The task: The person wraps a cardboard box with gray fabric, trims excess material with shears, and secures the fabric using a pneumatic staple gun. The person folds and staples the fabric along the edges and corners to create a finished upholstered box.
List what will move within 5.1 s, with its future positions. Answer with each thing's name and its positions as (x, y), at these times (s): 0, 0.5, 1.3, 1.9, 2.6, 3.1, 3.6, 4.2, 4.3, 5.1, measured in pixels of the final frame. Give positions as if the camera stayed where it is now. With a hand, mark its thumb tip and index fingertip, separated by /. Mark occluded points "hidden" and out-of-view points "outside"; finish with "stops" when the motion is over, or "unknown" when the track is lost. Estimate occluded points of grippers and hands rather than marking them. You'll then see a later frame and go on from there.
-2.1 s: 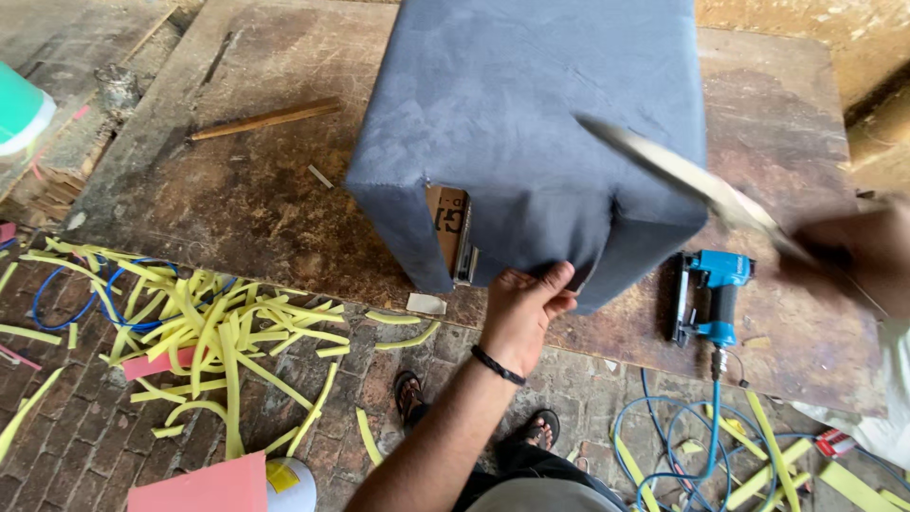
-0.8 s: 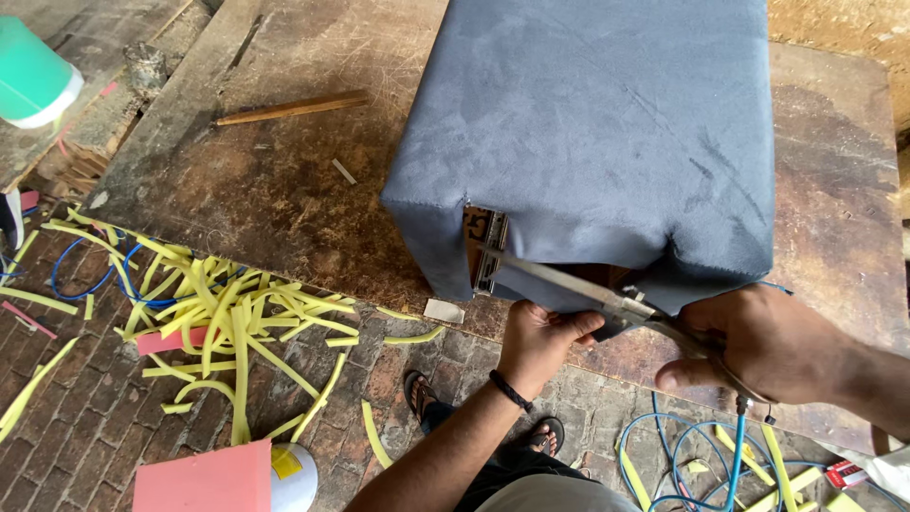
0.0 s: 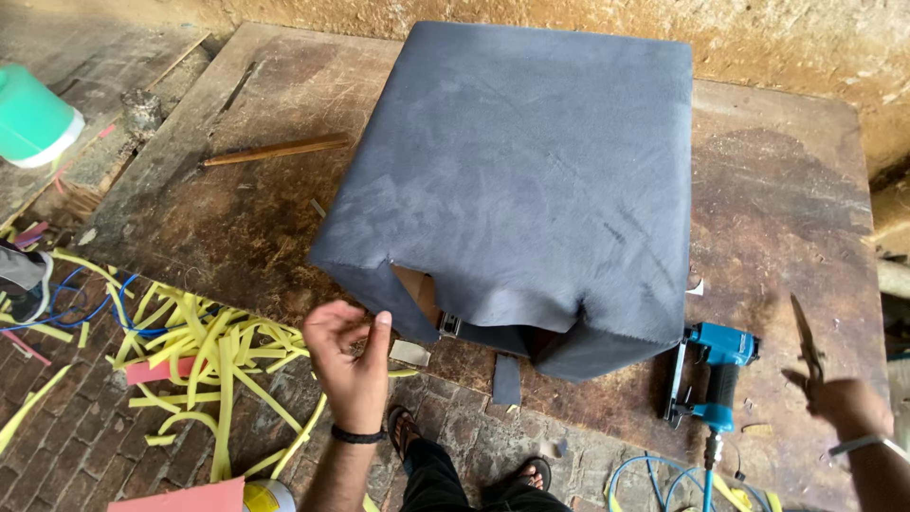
gray fabric-covered box: (526, 199) (530, 197) (391, 67) (513, 137) (504, 192) (515, 207) (486, 257) (472, 263) (489, 279) (489, 275)
large metal shears: (812, 356) (761, 393) stops
blue pneumatic staple gun: (714, 373) (714, 373) (714, 373) (714, 373) (714, 373) (714, 373) (714, 373) (714, 373) (714, 373) (699, 399)
left hand: (385, 311)/(341, 298) (421, 278)/(336, 265) (561, 116)/(628, 77) (600, 325)/(610, 323) (385, 301)/(380, 276) (389, 243)/(415, 253) (393, 342)/(412, 349) (408, 433)/(428, 409) (452, 408)/(458, 391) (453, 348)/(452, 349)
right hand: (777, 370)/(815, 408) (760, 283)/(758, 275) (534, 253)/(523, 245) (557, 320)/(552, 313) (549, 301)/(630, 261) (553, 352)/(578, 332) (537, 421)/(567, 404) (461, 395)/(450, 406) (458, 395)/(457, 399) (655, 416)/(694, 402)

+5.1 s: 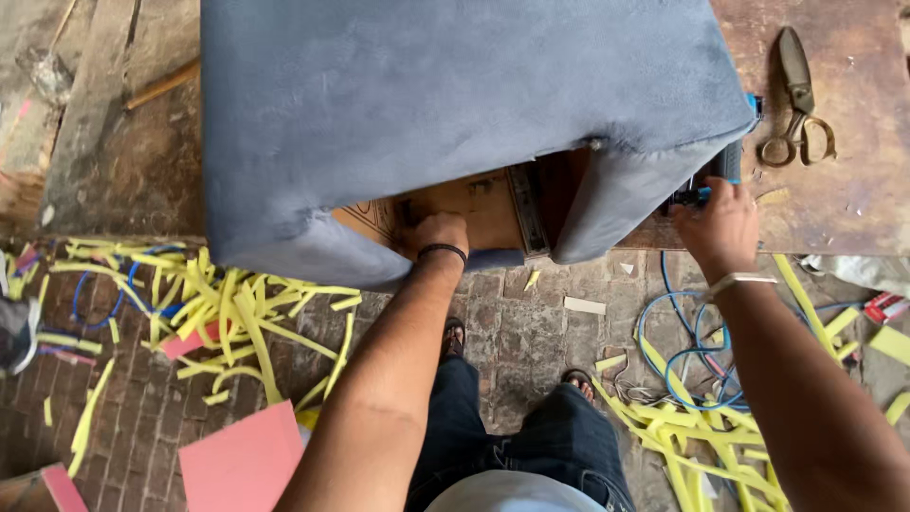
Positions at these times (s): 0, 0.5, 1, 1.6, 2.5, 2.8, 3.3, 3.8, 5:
gray fabric-covered box: (462, 128) (464, 124) (492, 114) (466, 136) (432, 126) (434, 121) (461, 112) (471, 112) (435, 121)
blue pneumatic staple gun: (718, 174) (717, 131) (745, 151) (492, 304) (525, 322) (542, 317) (538, 280) (532, 267) (514, 284)
left hand: (454, 225)/(454, 227) (442, 213)/(444, 213) (444, 210)/(444, 210) (456, 212)/(450, 208) (508, 245)/(500, 216) (512, 256)/(511, 241) (509, 242)/(495, 231) (498, 232)/(492, 224) (474, 280)/(472, 244)
right hand: (676, 210)/(714, 180) (674, 154)/(725, 131) (732, 165)/(734, 153) (491, 334)/(501, 312) (521, 350)/(534, 337) (535, 344)/(550, 343) (533, 306)/(551, 313) (534, 289)/(547, 286) (517, 308)/(534, 310)

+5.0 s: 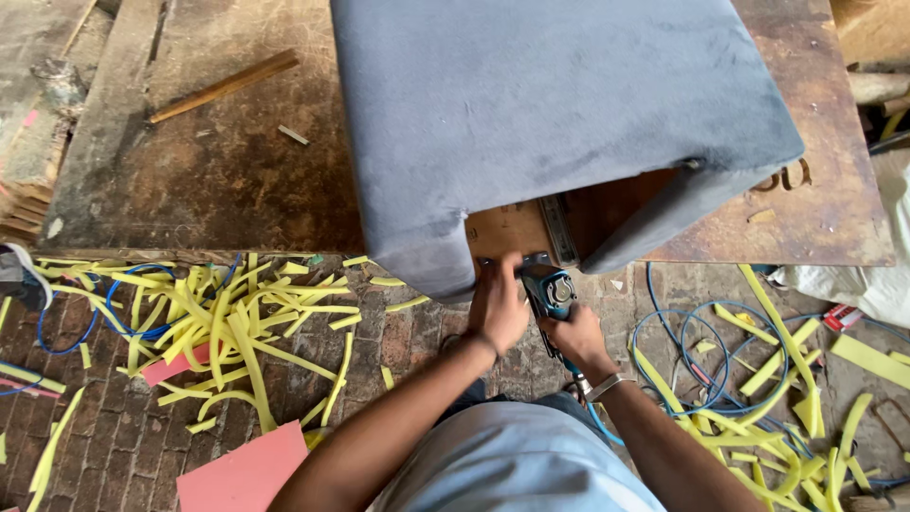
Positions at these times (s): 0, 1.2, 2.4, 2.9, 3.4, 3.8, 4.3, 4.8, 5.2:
gray fabric-covered box: (555, 128) (546, 84) stops
blue pneumatic staple gun: (549, 296) (554, 287) (723, 274) (638, 251) (597, 309) (595, 348) (628, 389) (578, 377) (470, 324)
left hand: (509, 291)/(512, 256) (454, 356)/(459, 352) (642, 308)/(659, 241) (532, 244)/(552, 174) (479, 275)/(519, 220) (485, 322)/(533, 271) (452, 403)/(487, 347) (375, 204)/(383, 192) (350, 151)/(365, 127)
right hand: (544, 321)/(558, 325) (543, 311)/(550, 320) (704, 317)/(657, 274) (601, 291)/(582, 243) (546, 337)/(548, 280) (550, 373)/(551, 308) (598, 420)/(602, 356) (562, 414)/(574, 356) (436, 354)/(458, 320)

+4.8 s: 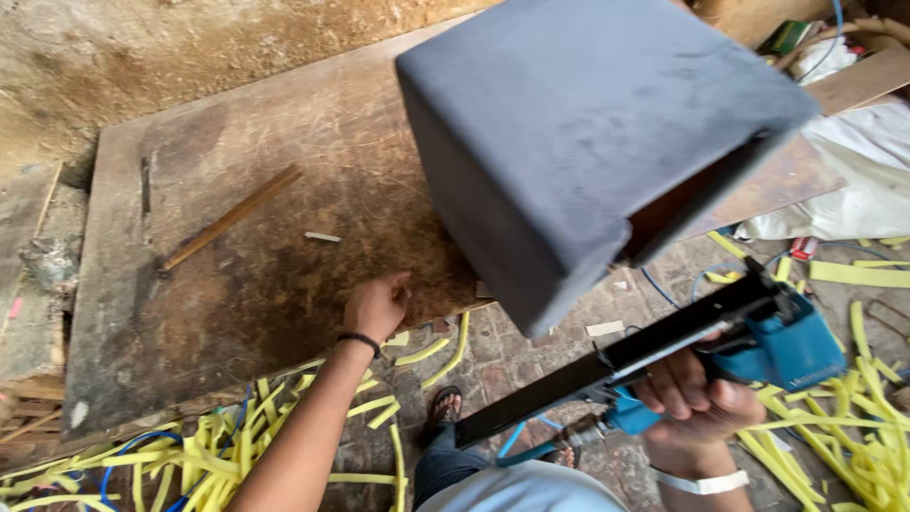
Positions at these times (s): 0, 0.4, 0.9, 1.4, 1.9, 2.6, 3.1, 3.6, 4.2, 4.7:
gray fabric-covered box: (590, 149) (590, 149) (590, 149) (590, 149) (590, 149) (618, 124) (608, 147) stops
blue pneumatic staple gun: (725, 356) (626, 346) (583, 357) (569, 351) (720, 390) (847, 397) (818, 376) (757, 370) (673, 364) (572, 337)
strip of staples: (323, 236) (323, 236) (327, 230) (432, 227) (693, 307) hidden hidden hidden hidden hidden
left hand: (410, 290)/(411, 277) (340, 253)/(347, 228) (349, 252)/(348, 255) (478, 265)/(496, 253) (667, 334)/(690, 302) (618, 224)/(594, 168) (530, 250)/(526, 227) (661, 343)/(679, 386) (598, 377)/(592, 373) (514, 423)/(509, 414)
right hand: (729, 392)/(712, 340) (612, 383)/(605, 349) (571, 384)/(577, 338) (551, 383)/(556, 335) (697, 430)/(688, 375) (852, 434)/(825, 378) (820, 408)/(795, 353) (751, 403)/(715, 350) (652, 397)/(642, 353) (562, 356)/(566, 363)

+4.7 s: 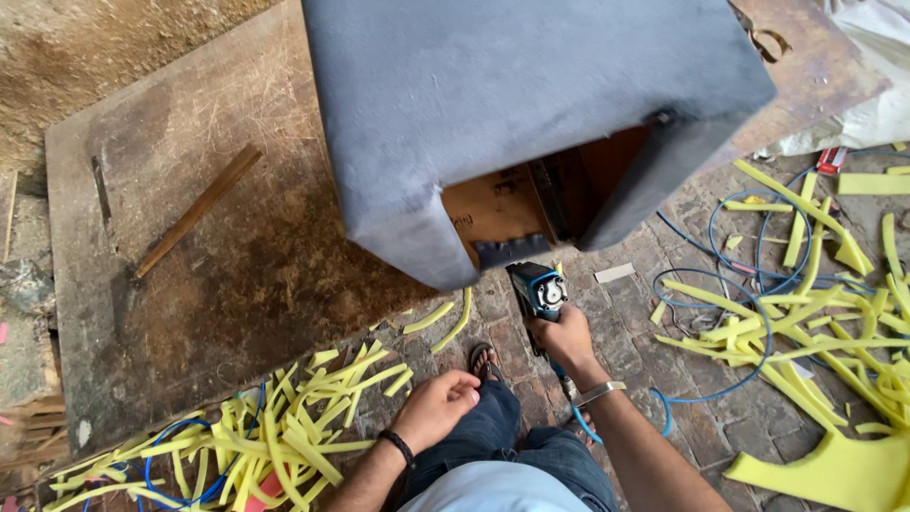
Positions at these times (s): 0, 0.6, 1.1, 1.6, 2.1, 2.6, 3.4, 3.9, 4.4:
gray fabric-covered box: (526, 121) (526, 121) (526, 121) (526, 121) (465, 80) (478, 90) (452, 77) (485, 72) (495, 53)
blue pneumatic staple gun: (540, 296) (529, 274) (504, 265) (608, 324) (668, 304) (677, 272) (722, 151) (665, 233) (629, 261)
left hand: (476, 393)/(475, 382) (481, 362)/(480, 356) (474, 365)/(476, 357) (553, 275)/(558, 238) (631, 178)/(594, 173) (605, 200)/(581, 194) (557, 210)/(542, 199) (569, 191)/(538, 177) (548, 191)/(515, 171)
right hand: (530, 317)/(536, 323) (517, 297)/(531, 298) (495, 290)/(510, 285) (595, 342)/(608, 339) (655, 318)/(666, 322) (669, 291)/(681, 297) (725, 181)/(692, 173) (663, 230)/(646, 233) (629, 254)/(612, 259)

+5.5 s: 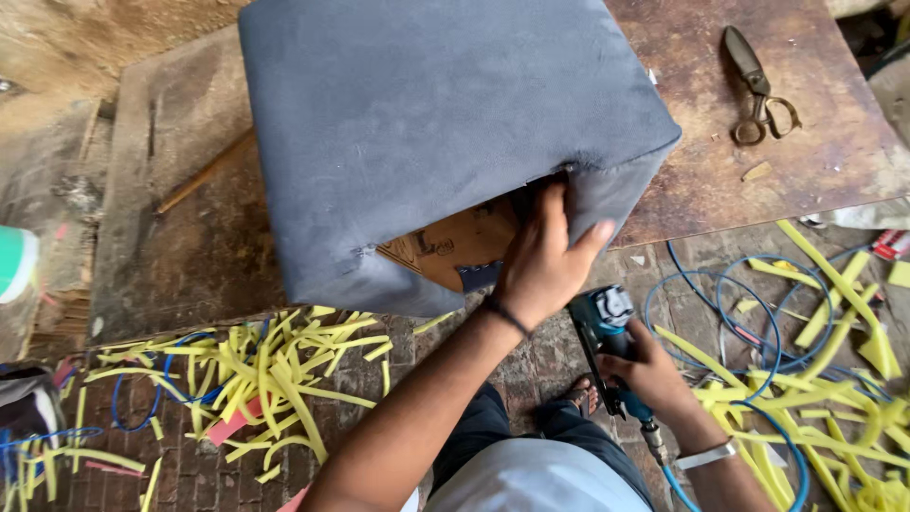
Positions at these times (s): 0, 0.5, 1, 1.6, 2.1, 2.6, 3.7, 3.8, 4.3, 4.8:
gray fabric-covered box: (448, 149) (461, 155) (431, 146) (458, 141) (456, 153) (431, 135) (404, 111) (403, 110) (400, 113) (424, 142)
blue pneumatic staple gun: (604, 338) (547, 333) (464, 283) (455, 291) (444, 280) (462, 274) (477, 319) (489, 329) (563, 351) (601, 379)
left hand: (605, 223)/(571, 179) (433, 323)/(434, 294) (397, 303)/(399, 279) (345, 271)/(351, 231) (280, 191)/(274, 128) (259, 180)/(254, 121) (278, 188)/(260, 134) (279, 185)/(262, 135) (260, 187)/(260, 158) (245, 229)/(252, 203)
right hand: (598, 358)/(603, 326) (548, 357)/(569, 332) (459, 263)/(475, 273) (451, 252)/(453, 265) (432, 186)/(436, 189) (446, 181)/(450, 183) (468, 322)/(476, 320) (476, 336)/(486, 333) (534, 367)/(544, 368) (580, 409)/(589, 394)

